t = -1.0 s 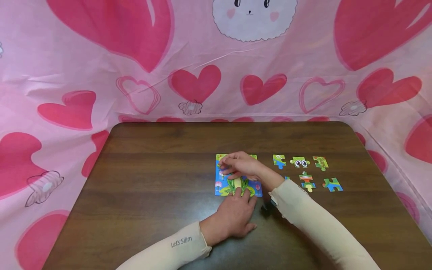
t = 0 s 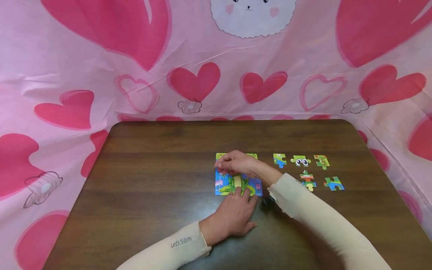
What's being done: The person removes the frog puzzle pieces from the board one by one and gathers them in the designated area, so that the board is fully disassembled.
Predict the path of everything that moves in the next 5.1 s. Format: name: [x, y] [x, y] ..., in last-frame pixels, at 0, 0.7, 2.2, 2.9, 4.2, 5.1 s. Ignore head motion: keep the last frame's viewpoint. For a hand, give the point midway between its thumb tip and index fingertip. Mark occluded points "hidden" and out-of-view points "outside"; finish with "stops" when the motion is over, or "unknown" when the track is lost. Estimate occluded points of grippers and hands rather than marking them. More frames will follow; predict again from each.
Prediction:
blue corner puzzle piece with lotus and lily pad: [222, 187] [223, 185] [288, 190] [291, 207] stops
right hand: [216, 168] [219, 173] [284, 174] [286, 191] [271, 166] [239, 165]

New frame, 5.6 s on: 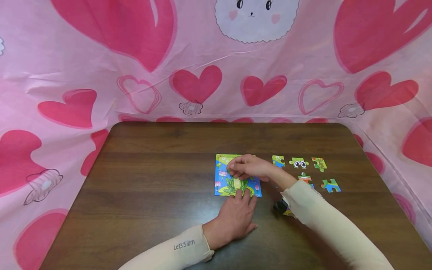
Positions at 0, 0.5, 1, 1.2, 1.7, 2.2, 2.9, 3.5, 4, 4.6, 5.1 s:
green frog belly puzzle piece: [238, 186] [238, 186] [237, 186] [237, 186] [237, 186] [238, 180] [262, 171] [294, 182] [312, 194] [316, 208] [313, 208]
right hand: [229, 170] [228, 176] [230, 178] [229, 180] [232, 182] [231, 171] [257, 164] [289, 173] [307, 185] [310, 199] [311, 190]

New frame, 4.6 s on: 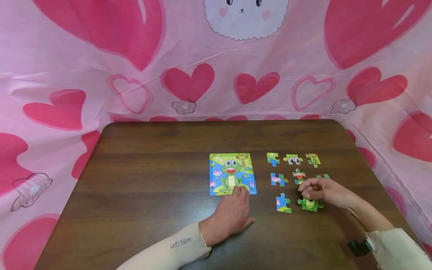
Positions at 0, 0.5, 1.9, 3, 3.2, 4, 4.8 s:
left hand: [248, 212] [248, 212] [249, 211] [250, 210] [250, 210] [227, 182] unknown
right hand: [305, 195] [305, 186] [257, 168] [237, 169] [237, 170] [239, 170] [241, 175]

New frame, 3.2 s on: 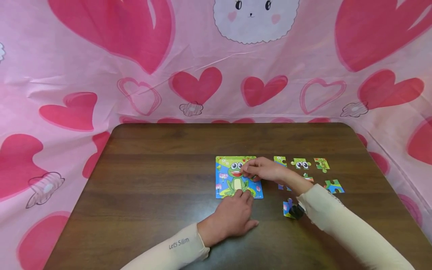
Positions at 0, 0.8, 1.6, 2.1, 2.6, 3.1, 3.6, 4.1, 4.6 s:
blue corner puzzle piece with pink bud: [256, 191] [256, 191] [255, 190] [255, 190] [272, 185] [305, 188] [336, 202] [347, 213] [346, 212]
left hand: [256, 214] [233, 185] unknown
right hand: [243, 173] [245, 173] [247, 178] [248, 181] [270, 173] [303, 175] [336, 189] [345, 201] [348, 193]

